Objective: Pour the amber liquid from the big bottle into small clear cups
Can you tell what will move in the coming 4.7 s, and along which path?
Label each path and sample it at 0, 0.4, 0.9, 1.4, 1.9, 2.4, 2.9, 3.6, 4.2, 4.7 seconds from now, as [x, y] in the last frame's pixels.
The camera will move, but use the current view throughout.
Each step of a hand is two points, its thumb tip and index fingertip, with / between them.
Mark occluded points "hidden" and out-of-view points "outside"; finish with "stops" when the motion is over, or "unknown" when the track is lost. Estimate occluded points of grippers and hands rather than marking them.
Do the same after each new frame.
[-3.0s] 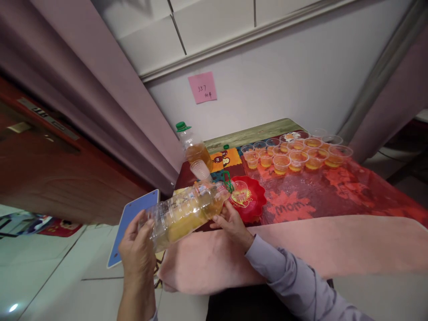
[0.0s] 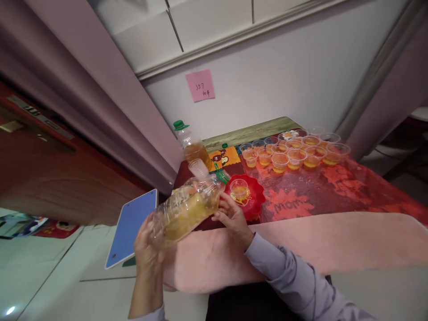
large open clear bottle with green handle: [187, 210] [182, 213] [179, 213] [180, 214] [180, 213] [180, 212] [180, 213] [179, 214] [183, 214] [185, 215]
small clear plastic cup: [239, 190] [239, 190] [239, 190] [239, 189] [238, 189] [252, 176] [263, 166] stops
left hand: [156, 219]/[155, 213] [159, 229]/[162, 226] [157, 231]/[160, 228] [158, 231]/[161, 227] [158, 230]/[160, 228] [158, 230]/[161, 226] [157, 231]/[161, 227] [157, 230]/[161, 226] [157, 233]/[161, 229] [157, 233]/[163, 230]
right hand: [214, 214]/[218, 193] [213, 219]/[207, 205] [216, 264]/[212, 247] [235, 194]/[240, 177] [233, 193]/[239, 181] unknown

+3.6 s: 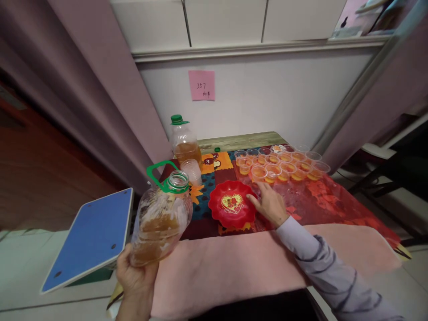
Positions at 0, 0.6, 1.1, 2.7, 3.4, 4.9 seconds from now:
red scalloped plastic bowl: [233, 204] [235, 210] [234, 211] [272, 149] [249, 173] [234, 202]
right hand: [251, 193]/[253, 183] [251, 203]/[252, 192] [230, 185]/[233, 178] [288, 160]/[288, 149] [268, 178]/[266, 173] [192, 169]/[194, 170]

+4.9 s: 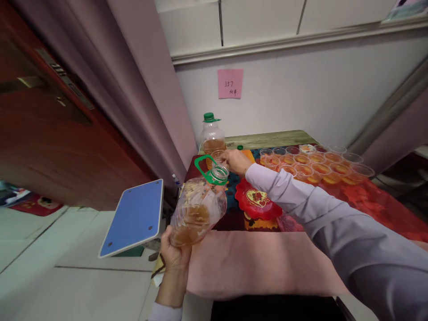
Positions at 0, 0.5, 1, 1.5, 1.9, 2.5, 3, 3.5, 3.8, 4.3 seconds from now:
large open clear bottle with green handle: [199, 209] [198, 208] [195, 206] [202, 208] [210, 210] [208, 212] [213, 204] [215, 200] stops
small clear plastic cup: [220, 160] [259, 187] [259, 192] stops
left hand: [169, 224]/[176, 219] [169, 223]/[175, 217] [168, 223]/[174, 217] [171, 222]/[177, 214] [179, 221]/[184, 212] [176, 219]/[177, 214] [181, 208]/[177, 206] [186, 201]/[181, 200] [182, 200]/[175, 199] [189, 197]/[179, 195]
right hand: [219, 163]/[221, 164] [262, 191]/[262, 193] [263, 194]/[266, 178] [252, 210]/[255, 188] [232, 217]/[237, 194] [242, 213]/[241, 190] [248, 205]/[240, 191] [249, 201]/[241, 190] stops

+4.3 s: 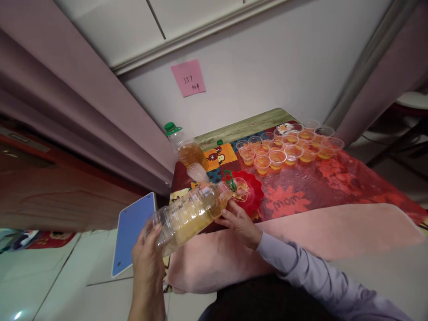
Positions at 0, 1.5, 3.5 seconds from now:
large open clear bottle with green handle: [191, 214] [190, 215] [155, 232]
left hand: [163, 222]/[156, 219] [162, 224]/[155, 222] [153, 249]/[159, 231]
right hand: [221, 210]/[217, 197] [220, 209]/[216, 198] [232, 192]/[236, 178]

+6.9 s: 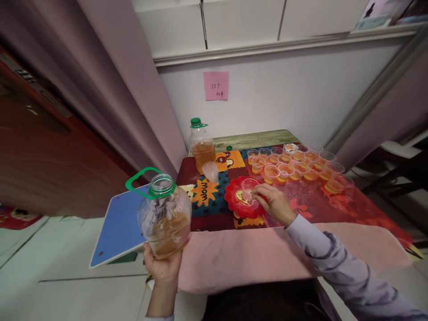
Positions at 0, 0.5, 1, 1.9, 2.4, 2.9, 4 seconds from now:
large open clear bottle with green handle: [165, 219] [166, 219] [167, 219] [184, 221] [182, 228] [191, 221] [200, 212]
left hand: [148, 245]/[155, 226] [150, 245]/[157, 227] [151, 245]/[156, 226] [149, 237]/[150, 231] [148, 239]/[148, 229] [158, 231]/[159, 225] [171, 216]/[168, 216]
right hand: [254, 194]/[251, 198] [252, 198]/[247, 193] [246, 197]/[252, 181] [221, 220]/[222, 196] [223, 230]/[218, 206] [225, 230]/[224, 201] [229, 222]/[230, 194]

